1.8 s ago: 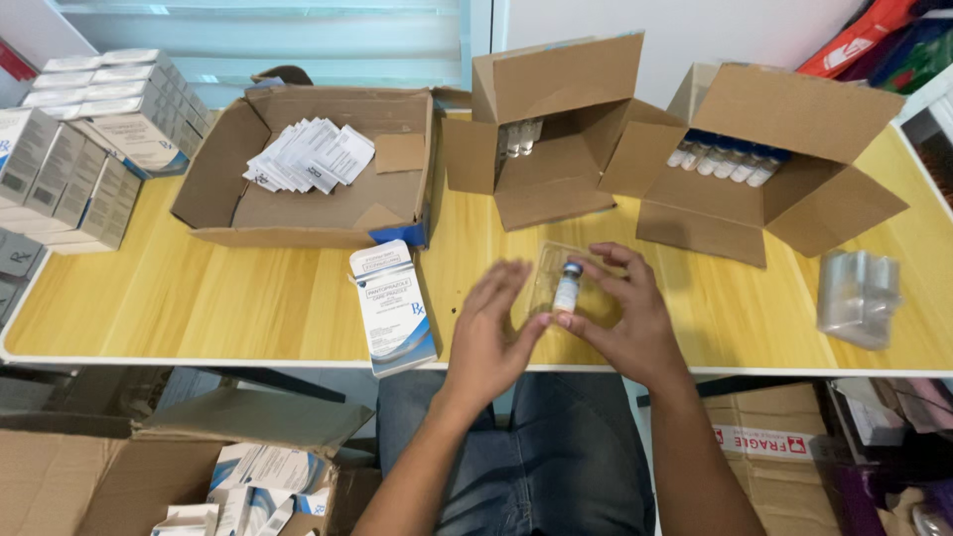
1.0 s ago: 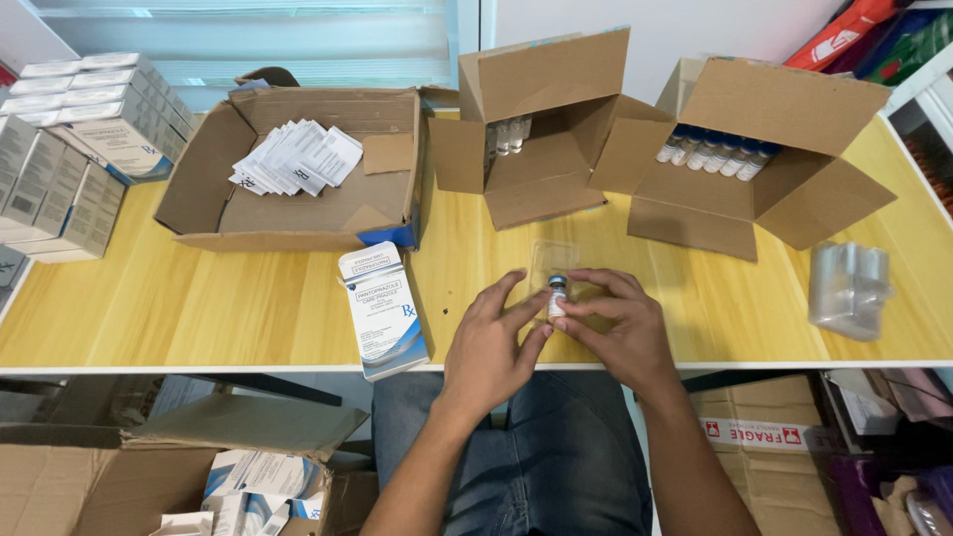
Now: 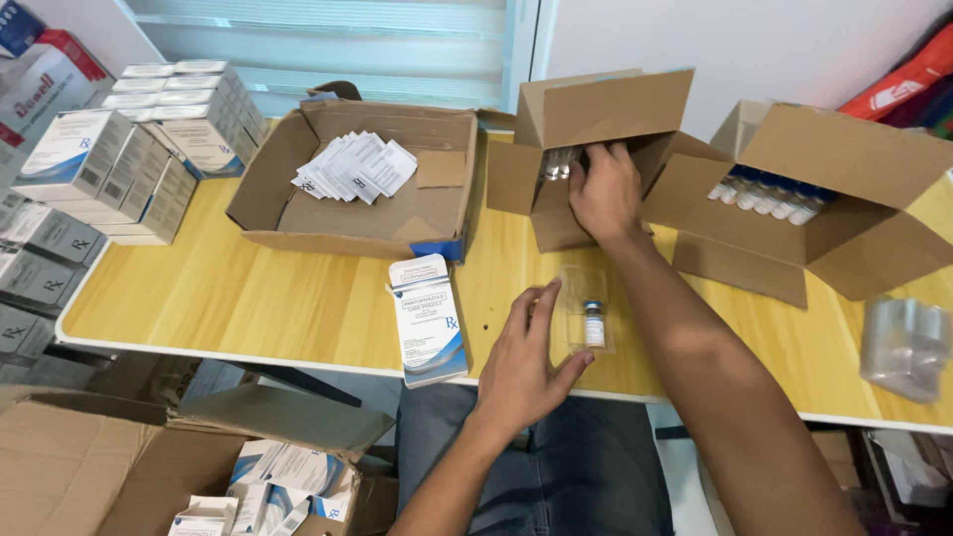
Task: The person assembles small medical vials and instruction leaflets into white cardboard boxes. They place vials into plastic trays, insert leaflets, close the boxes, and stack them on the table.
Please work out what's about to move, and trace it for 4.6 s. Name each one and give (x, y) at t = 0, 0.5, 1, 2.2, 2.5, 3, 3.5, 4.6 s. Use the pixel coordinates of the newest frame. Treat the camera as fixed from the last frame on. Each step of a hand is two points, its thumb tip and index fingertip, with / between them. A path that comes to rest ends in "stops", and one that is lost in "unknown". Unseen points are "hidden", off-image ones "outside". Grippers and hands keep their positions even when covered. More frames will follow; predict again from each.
clear glass ampoule: hidden (563, 202) (548, 320) (574, 323) (560, 318) stops
left hand: (587, 357)/(551, 278) (583, 349)/(544, 278) (557, 349)/(542, 295) (582, 359)/(572, 318) (588, 359)/(575, 315) (387, 222)/(390, 203) (369, 230)/(363, 230) (406, 177)/(391, 183)
right hand: (577, 166)/(584, 139) (580, 195)/(585, 181) (561, 287)/(572, 253) (574, 353)/(580, 300) (582, 346)/(586, 307) (396, 229)/(375, 193) (382, 239)/(383, 238) (425, 249)/(418, 227)

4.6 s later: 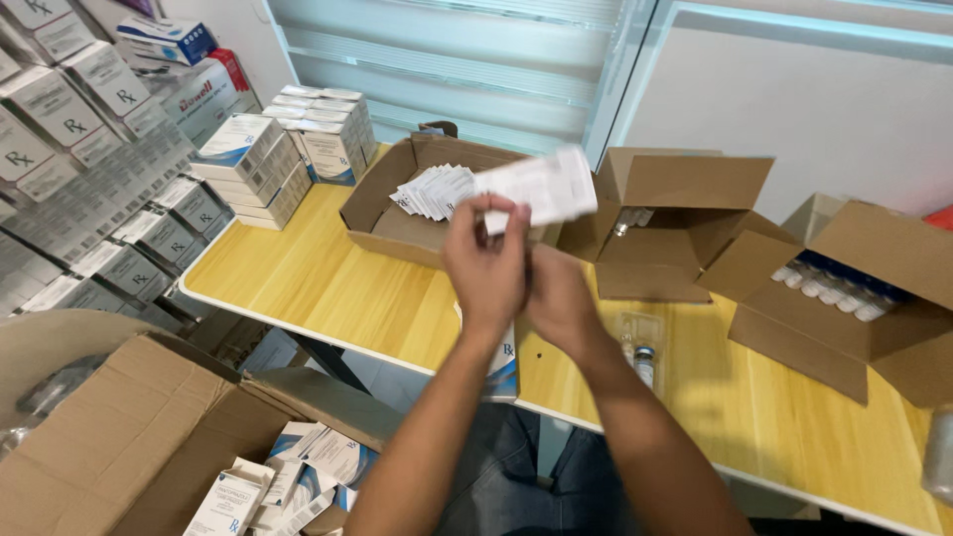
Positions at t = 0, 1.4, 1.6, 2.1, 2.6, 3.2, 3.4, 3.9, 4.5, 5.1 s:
clear plastic tray: (639, 350) (639, 350) (639, 350) (657, 353) (654, 361) (663, 363) (658, 365) (664, 371) (665, 374) hidden
folded white instruction leaflet: (533, 189) (662, 360) (669, 351) (675, 369) (663, 370) (663, 365) (661, 364) (666, 374) (667, 370) (661, 365)
left hand: (520, 211)/(505, 213) (629, 360)/(630, 331) (644, 384)/(644, 335) (669, 406)/(640, 368) (639, 381)/(641, 349) (634, 376)/(631, 341) (633, 374)/(630, 342) (637, 379)/(627, 366) (632, 368)/(635, 341) (634, 368)/(634, 337)
right hand: (516, 274)/(512, 255) (700, 361)/(690, 351) (690, 363)/(712, 338) (667, 361)/(690, 342) (657, 359)/(686, 324) (669, 362)/(682, 340) (654, 367)/(659, 349) (658, 405)/(664, 370) (660, 398)/(660, 366) (680, 383)/(665, 343)

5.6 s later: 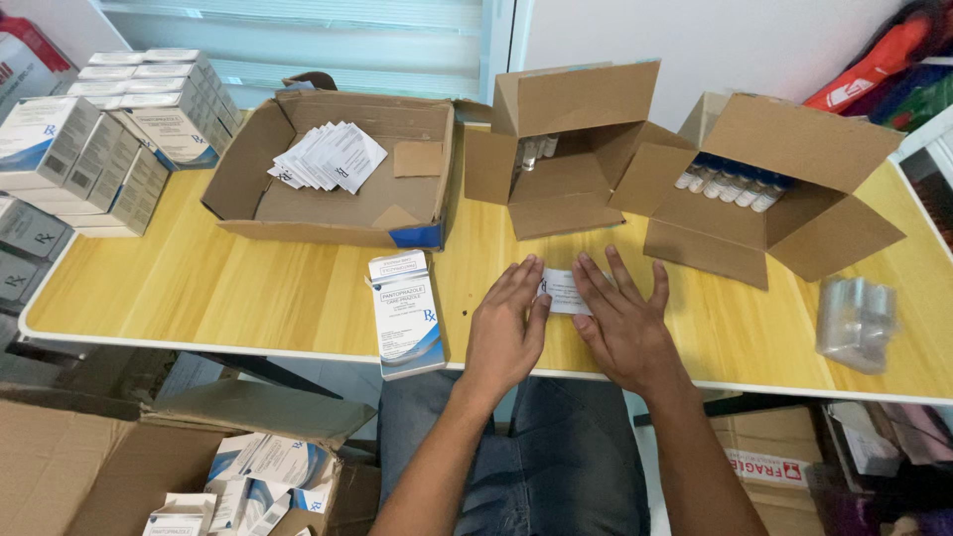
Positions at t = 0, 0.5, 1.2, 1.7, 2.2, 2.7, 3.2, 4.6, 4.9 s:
clear plastic tray: hidden (557, 299) (557, 299) (567, 296) (575, 293) (583, 290) (588, 285) hidden hidden
folded white instruction leaflet: (567, 292) (563, 297) (563, 297) (550, 287) (578, 282) (583, 290) (588, 284) (588, 299) (588, 297)
white and blue medicine carton: (405, 316) (387, 308) (439, 309) (462, 282) (489, 286) (488, 276) (488, 281) (510, 287) (512, 287)
left hand: (543, 297)/(538, 263) (444, 324)/(393, 281) (455, 345)/(423, 270) (452, 316)/(470, 252) (556, 328)/(527, 250) (559, 287)/(523, 240) (550, 311)/(527, 263) (559, 280)/(552, 255) (563, 284)/(557, 260)
right hand: (578, 313)/(579, 267) (478, 341)/(461, 291) (472, 364)/(456, 331) (543, 313)/(533, 275) (570, 309)/(565, 275) (570, 316)/(563, 282) (573, 310)/(573, 276) (572, 324)/(569, 297) (572, 319)/(570, 295)

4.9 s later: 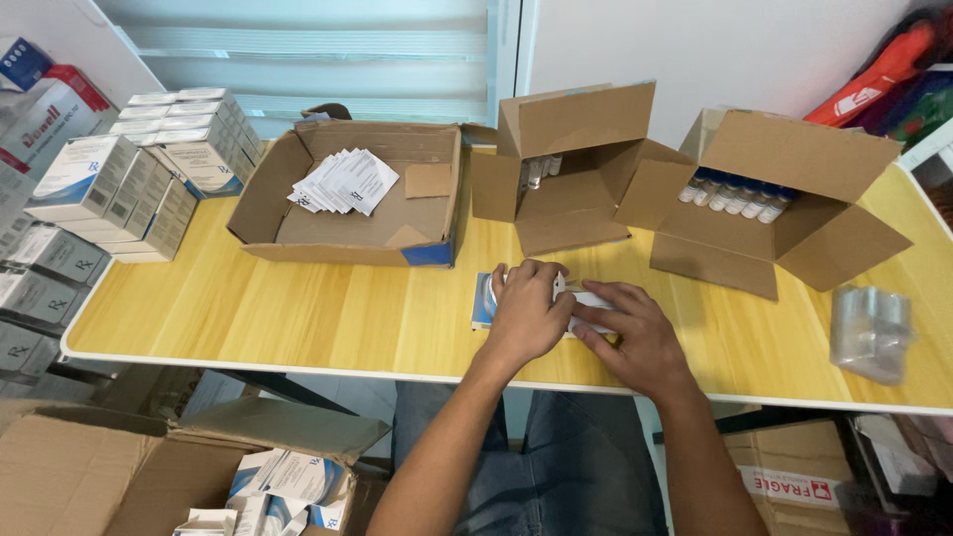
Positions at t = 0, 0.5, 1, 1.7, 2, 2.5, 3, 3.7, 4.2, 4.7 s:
white and blue medicine carton: (518, 301) (526, 303) (538, 306) stops
left hand: (567, 297)/(562, 274) (578, 300)/(570, 274) (593, 306)/(587, 279) (587, 305)/(583, 277) (586, 305)/(582, 277) (585, 302)/(582, 278) (585, 303)/(580, 274) (582, 309)/(579, 285) (567, 334)/(558, 290) (567, 336)/(554, 291)
right hand: (577, 331)/(575, 308) (581, 331)/(584, 294) (595, 333)/(597, 294) (631, 296)/(637, 281) (627, 295)/(635, 285) (624, 297)/(632, 284) (621, 298)/(628, 287) (610, 302)/(612, 292) (609, 305)/(614, 293) (607, 311)/(612, 296)

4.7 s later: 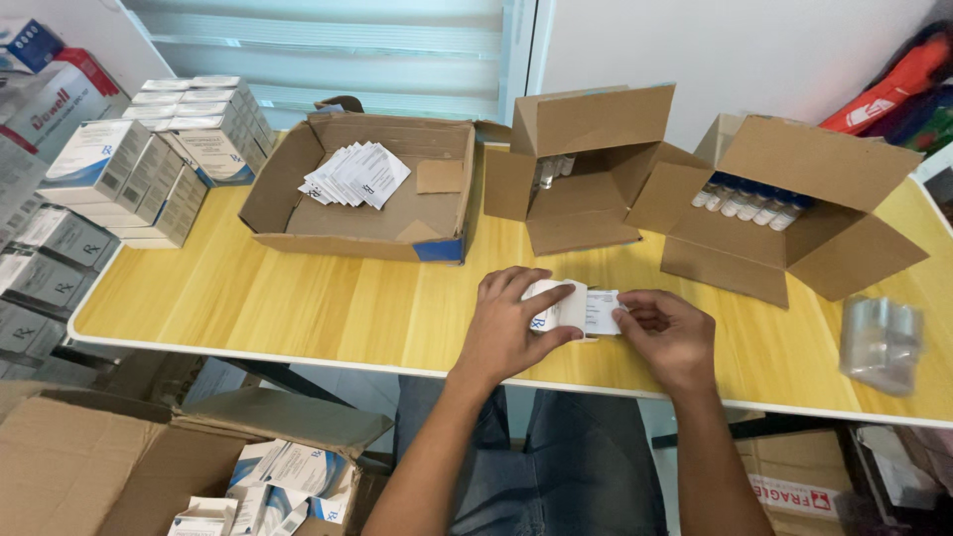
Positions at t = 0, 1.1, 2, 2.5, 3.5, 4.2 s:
right hand: (617, 313)/(622, 298) (613, 312)/(615, 287) (608, 307)/(611, 296) (602, 310)/(599, 291) (602, 310)/(598, 292) (598, 317)/(598, 288)

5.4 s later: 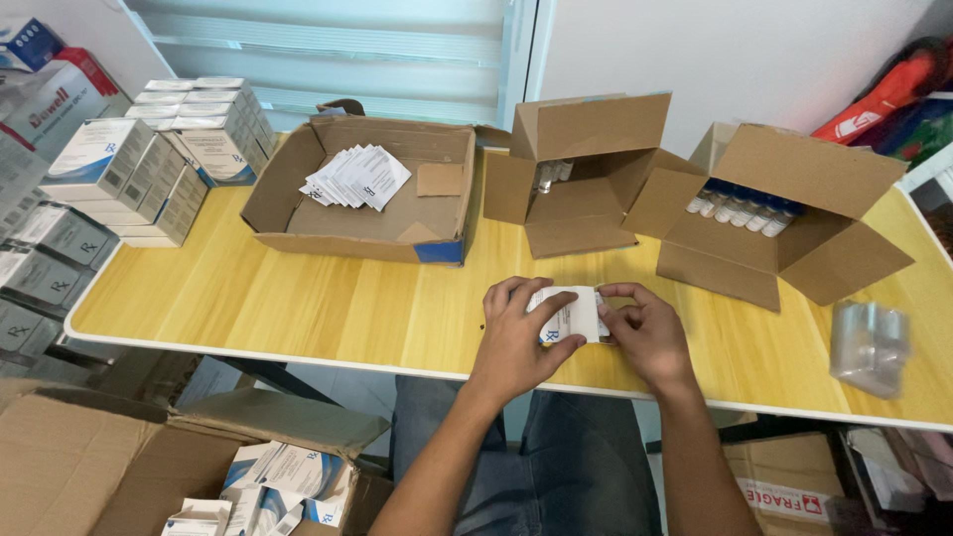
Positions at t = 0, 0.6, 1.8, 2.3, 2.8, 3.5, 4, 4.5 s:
right hand: (600, 307)/(598, 294) (607, 316)/(607, 310) (598, 327)/(601, 296) (595, 323)/(599, 294) (591, 331)/(599, 289) (602, 321)/(602, 293) stops

